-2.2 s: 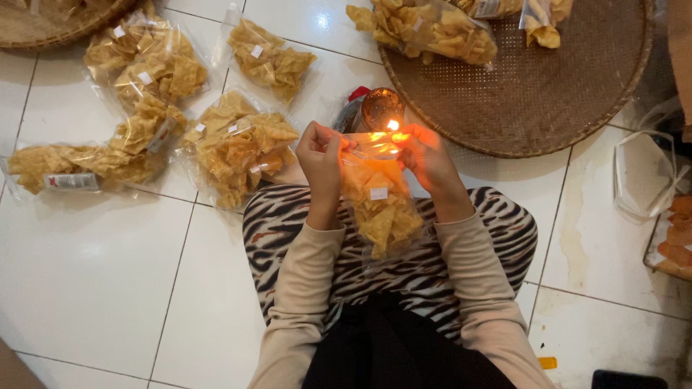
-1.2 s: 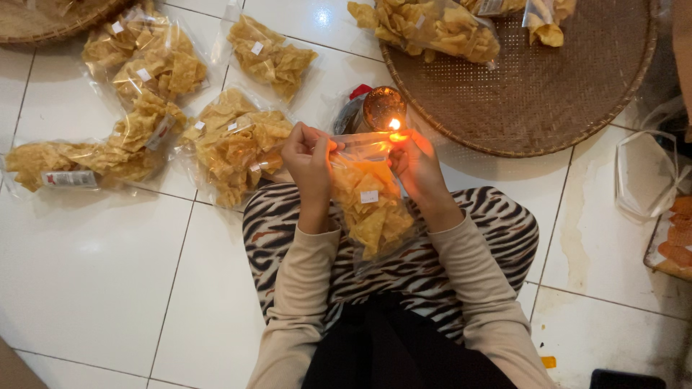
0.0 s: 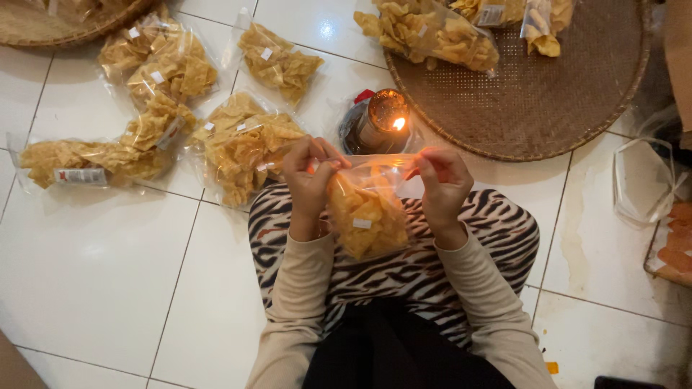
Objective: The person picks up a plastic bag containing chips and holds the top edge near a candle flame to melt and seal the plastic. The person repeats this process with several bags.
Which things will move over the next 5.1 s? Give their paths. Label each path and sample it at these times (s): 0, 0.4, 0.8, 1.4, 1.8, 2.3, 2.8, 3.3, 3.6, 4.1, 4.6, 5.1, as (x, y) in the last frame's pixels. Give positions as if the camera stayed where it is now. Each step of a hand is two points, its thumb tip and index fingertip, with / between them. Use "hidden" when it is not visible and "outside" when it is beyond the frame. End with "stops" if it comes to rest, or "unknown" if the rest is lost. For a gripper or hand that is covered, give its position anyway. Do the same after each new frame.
clear plastic bag of chips: (368, 207) (306, 175) (189, 129) (172, 99) stops
clear plastic bag of chips: (451, 39) (451, 39) (451, 39) (451, 39) (451, 39) (451, 39) (482, 66) (570, 123) (559, 340) (486, 349) outside (393, 377)
dark brown round woven tray: (517, 49) (517, 49) (517, 49) (520, 47) (526, 45) (537, 40) stops
left hand: (335, 162)/(320, 167) (229, 166)/(222, 172) (167, 177)/(130, 175) (290, 127)/(272, 110) (287, 127)/(271, 110) (295, 126)/(278, 109) (296, 126)/(281, 108) (381, 173)/(384, 147) (423, 249)/(441, 180) (411, 245)/(422, 177) (390, 226)/(392, 182) (380, 188)/(385, 194)
right hand: (422, 159)/(424, 154) (451, 143)/(450, 142) (493, 127)/(491, 125) (439, 134)/(445, 108) (459, 140)/(476, 131) (451, 111)/(454, 74) (492, 72)/(491, 75) (593, 107)/(588, 119) (548, 184)/(537, 181) (422, 232)/(427, 194) (404, 194)/(413, 188) (414, 184)/(412, 205)

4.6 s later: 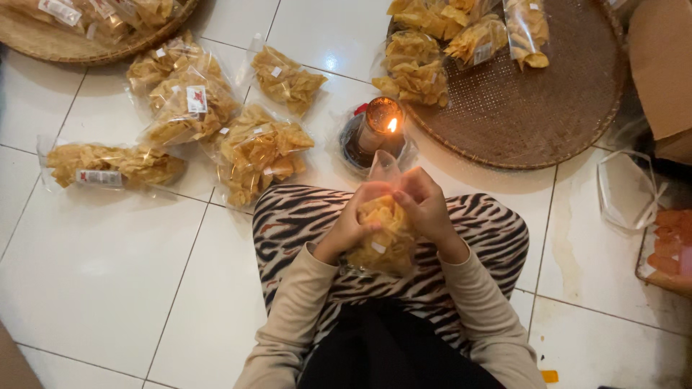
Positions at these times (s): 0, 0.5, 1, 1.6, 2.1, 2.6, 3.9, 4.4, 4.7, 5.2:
clear plastic bag of chips: (384, 227) (371, 269) (364, 271) (362, 268) (368, 287) (370, 288) (382, 105) (372, 83) (366, 71) (370, 67)
left hand: (382, 223)/(384, 185) (374, 193)/(379, 199) (352, 184)/(359, 201) (346, 190)/(353, 196) (352, 227)/(360, 229) (351, 240)/(352, 240) (377, 145)/(382, 148) (373, 141)/(367, 143) stops
right hand: (394, 193)/(403, 189) (404, 189)/(403, 209) (416, 183)/(418, 207) (410, 195)/(400, 186) (400, 228)/(407, 240) (380, 250)/(384, 243) (396, 147)/(394, 151) (394, 148)/(391, 152) (397, 148)/(393, 151) (399, 147)/(398, 151)

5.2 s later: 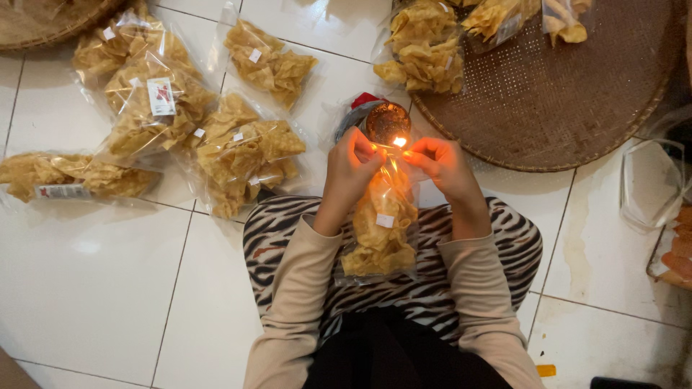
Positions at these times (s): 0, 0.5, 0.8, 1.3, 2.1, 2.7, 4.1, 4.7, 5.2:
clear plastic bag of chips: (382, 220) (387, 224) (391, 226) (395, 229) (397, 232) (388, 230) (386, 215) (384, 215) (377, 214)
left hand: (382, 152)/(366, 152) (388, 153)/(376, 155) (390, 157)/(378, 156) (394, 161)/(382, 158) (396, 159)/(386, 160) (387, 161)/(380, 162) (363, 141)/(359, 146) (353, 140)/(352, 145) (344, 137)/(343, 143)
right hand: (410, 156)/(408, 160) (423, 164)/(426, 168) (429, 169)/(432, 172) (436, 173)/(439, 176) (440, 181)/(442, 184) (407, 165)/(408, 165) (410, 149)/(414, 155) (409, 148)/(416, 154) (409, 147)/(408, 150)

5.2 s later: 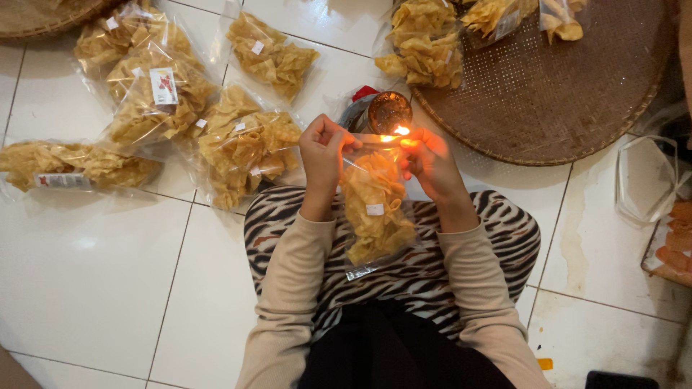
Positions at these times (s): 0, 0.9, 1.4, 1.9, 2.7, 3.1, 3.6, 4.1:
clear plastic bag of chips: (376, 209) (363, 204) (360, 205) (372, 221) (252, 168) (191, 83) (230, 46) (230, 46)
left hand: (344, 131)/(343, 138) (329, 128)/(325, 135) (329, 132)/(322, 138) (358, 152)/(351, 154) (158, 135)/(178, 150) (166, 155)/(172, 148) (308, 122)/(306, 113) (315, 120)/(310, 98)
right hand: (408, 142)/(407, 146) (400, 143)/(396, 142) (401, 145)/(397, 142) (429, 175)/(418, 159) (513, 139)/(511, 131) (477, 141)/(472, 134) (454, 108)/(460, 80) (425, 91)/(424, 56)

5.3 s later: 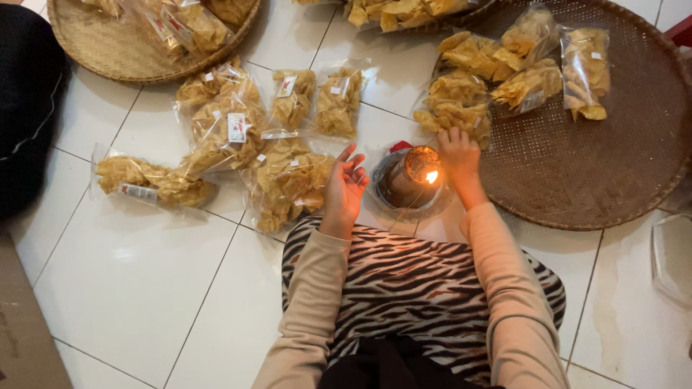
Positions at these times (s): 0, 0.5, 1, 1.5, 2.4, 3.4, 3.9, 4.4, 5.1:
clear plastic bag of chips: (454, 119) (547, 125) (542, 301) (422, 323) (404, 383) (396, 357) (397, 376) (402, 386) (402, 380)
left hand: (349, 163)/(352, 146) (356, 173)/(357, 165) (501, 339)/(479, 274) (413, 332)/(402, 267) (385, 334)/(393, 326) (366, 312)/(355, 325) (383, 346)/(384, 331) (405, 362)/(395, 352) (388, 348)/(369, 349)
right hand: (443, 141)/(446, 136) (575, 126)/(564, 134) (538, 307)/(535, 323) (452, 293)/(454, 262) (417, 342)/(425, 337) (444, 314)/(455, 331) (452, 330)/(455, 341) (449, 331)/(452, 343) (459, 326)/(461, 345)

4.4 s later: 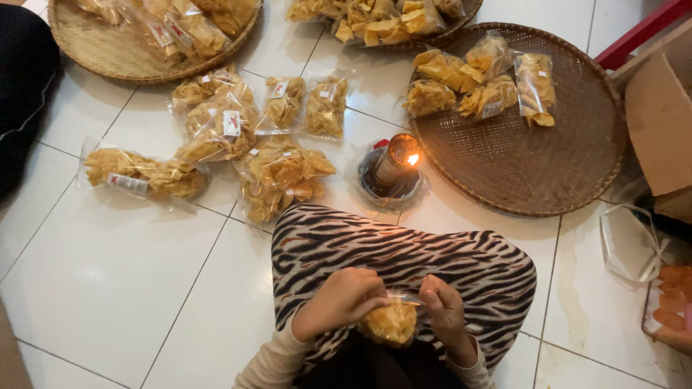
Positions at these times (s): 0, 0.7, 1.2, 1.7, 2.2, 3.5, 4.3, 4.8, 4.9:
clear plastic bag of chips: (389, 319) (389, 318) (387, 322) (387, 323) (392, 330) (383, 314) (382, 254) (392, 237) (390, 236)
left hand: (390, 304)/(381, 298) (375, 294)/(357, 301) (362, 299)/(340, 313) (377, 305)/(372, 298) (398, 317)/(390, 310) (371, 300)/(366, 289) (378, 199)/(367, 200) (395, 181)/(393, 184) (394, 181)/(393, 184)
right hand: (427, 289)/(430, 302) (436, 288)/(439, 306) (429, 298)/(440, 316) (398, 307)/(401, 295) (401, 301)/(409, 305) (390, 300)/(393, 288) (400, 209)/(404, 207) (412, 179)/(411, 185) (412, 180)/(410, 185)

